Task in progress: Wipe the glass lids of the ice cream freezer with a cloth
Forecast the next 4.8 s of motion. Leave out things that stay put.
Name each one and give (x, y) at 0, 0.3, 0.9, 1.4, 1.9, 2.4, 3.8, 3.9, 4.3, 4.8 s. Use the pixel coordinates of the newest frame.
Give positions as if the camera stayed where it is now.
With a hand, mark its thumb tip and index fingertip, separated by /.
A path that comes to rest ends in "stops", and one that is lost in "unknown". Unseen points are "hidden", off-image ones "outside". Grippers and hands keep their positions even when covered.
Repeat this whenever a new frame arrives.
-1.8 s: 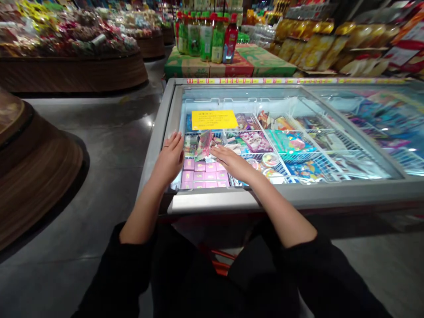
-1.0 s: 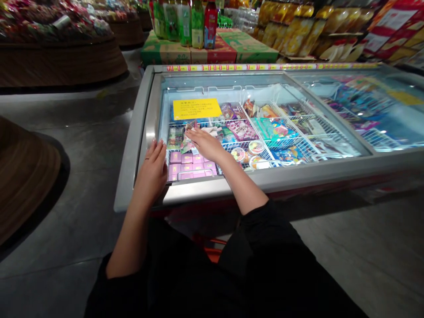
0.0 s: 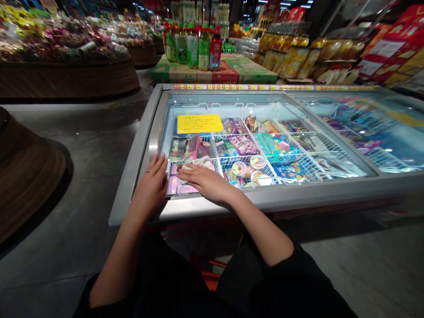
white wiping cloth: (187, 170) (209, 139) (210, 153) (197, 168) (192, 167) (208, 168) (251, 197) (239, 196) (256, 193) (282, 186)
left hand: (167, 176)/(172, 158) (167, 174)/(171, 157) (167, 175)/(172, 156) (165, 176)/(172, 157) (163, 175)/(169, 157) (163, 174)/(168, 156) (199, 197)/(206, 179) (200, 197)/(207, 177) (223, 191)/(229, 173) (231, 190)/(236, 171)
right hand: (188, 181)/(172, 176) (207, 147)/(198, 140) (211, 161)/(200, 153) (199, 179)/(183, 174) (192, 178)/(178, 171) (207, 177)/(195, 170) (240, 207)/(232, 192) (230, 209)/(221, 195) (253, 197)/(244, 187) (271, 190)/(263, 185)

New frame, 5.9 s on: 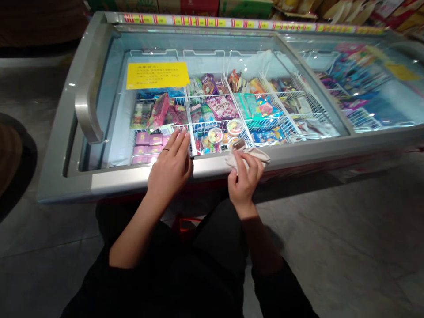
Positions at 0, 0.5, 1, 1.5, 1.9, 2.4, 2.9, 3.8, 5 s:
white wiping cloth: (245, 157) (289, 156) (289, 152) (289, 153) (358, 142) (357, 140) (357, 139) (375, 134) (289, 134)
left hand: (187, 157)/(194, 132) (226, 156)/(235, 137) (249, 154)/(266, 140) (248, 155)/(264, 141) (247, 155)/(264, 142) (307, 156)/(323, 151) (314, 154)/(331, 149) (313, 154)/(330, 149) (253, 145)/(271, 127)
right hand: (235, 170)/(235, 151) (270, 166)/(271, 150) (279, 165)/(276, 150) (281, 168)/(276, 154) (345, 147)/(339, 135) (349, 144)/(339, 135) (350, 145)/(341, 136) (361, 135)/(352, 127) (280, 143)/(273, 131)

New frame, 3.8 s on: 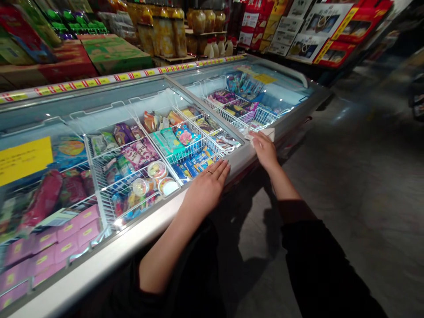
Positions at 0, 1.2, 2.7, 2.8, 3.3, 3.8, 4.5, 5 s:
white wiping cloth: (261, 135) (189, 171) outside outside outside outside outside outside
left hand: (218, 181)/(231, 167) (138, 215)/(145, 189) unknown
right hand: (253, 139)/(247, 134) (184, 184)/(177, 172) unknown

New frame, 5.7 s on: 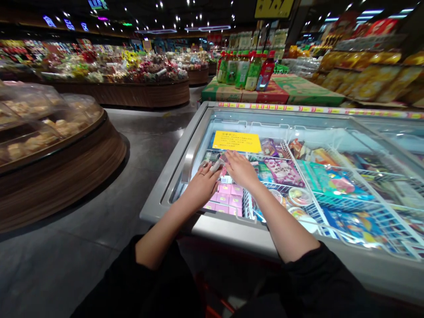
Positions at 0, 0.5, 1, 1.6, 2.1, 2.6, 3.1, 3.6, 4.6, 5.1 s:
white wiping cloth: (214, 167) (204, 169) (205, 168) (207, 166) (203, 163) (205, 156) (209, 147) (212, 144) (211, 144) (211, 140)
left hand: (216, 181)/(222, 169) (216, 182)/(217, 169) (216, 182)/(217, 168) (216, 177)/(218, 163) (214, 173)/(212, 159) (217, 164)/(212, 152) (218, 154)/(215, 144) (222, 150)/(220, 140) (222, 150)/(220, 140) (220, 145)/(216, 136)
right hand: (226, 163)/(225, 153) (225, 163)/(224, 152) (226, 162)/(225, 152) (228, 162)/(225, 153) (228, 162)/(225, 153) (231, 163)/(226, 152) (233, 160)/(234, 148) (233, 161)/(233, 151) (237, 151)/(237, 143) (237, 151)/(236, 143)

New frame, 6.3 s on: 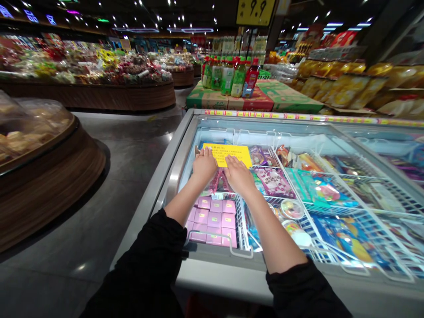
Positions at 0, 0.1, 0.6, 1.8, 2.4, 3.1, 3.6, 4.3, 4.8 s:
white wiping cloth: (201, 153) (203, 150) (199, 150) (203, 137) (206, 131) (205, 129) (204, 127) (204, 121) (204, 118)
left hand: (213, 158)/(210, 148) (214, 156)/(212, 146) (209, 155)/(206, 145) (211, 143)/(209, 135) (214, 138)/(214, 131) (212, 133)/(211, 127) (212, 132)/(211, 126) (213, 127)/(211, 124) (210, 125)/(209, 122)
right hand: (226, 168)/(224, 158) (226, 168)/(224, 158) (226, 168)/(226, 158) (222, 143)/(220, 135) (225, 141)/(221, 133) (223, 141)/(224, 135) (220, 139)/(222, 133) (217, 132)/(219, 128) (217, 132)/(219, 127)

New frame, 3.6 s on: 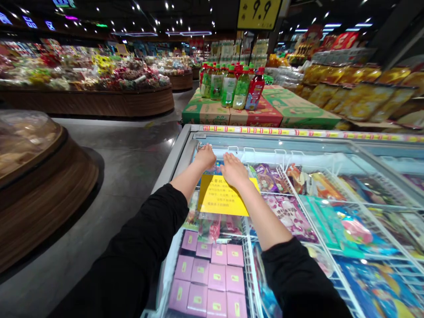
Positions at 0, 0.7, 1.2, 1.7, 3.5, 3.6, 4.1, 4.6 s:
white wiping cloth: (203, 148) (204, 141) (203, 136) (210, 136) (199, 136) (199, 136) (192, 138) (192, 135)
left hand: (213, 155)/(211, 147) (213, 148)/(211, 143) (211, 144)/(209, 140) (214, 143)/(219, 138) (199, 141)/(198, 140) (199, 140)/(198, 140) (180, 141)/(185, 136) (176, 144)/(178, 139)
right hand: (222, 165)/(224, 156) (219, 155)/(221, 148) (218, 155)/(221, 148) (219, 155)/(220, 148) (213, 157)/(213, 149) (213, 157)/(213, 149) (209, 147)/(206, 138) (190, 139)/(191, 140)

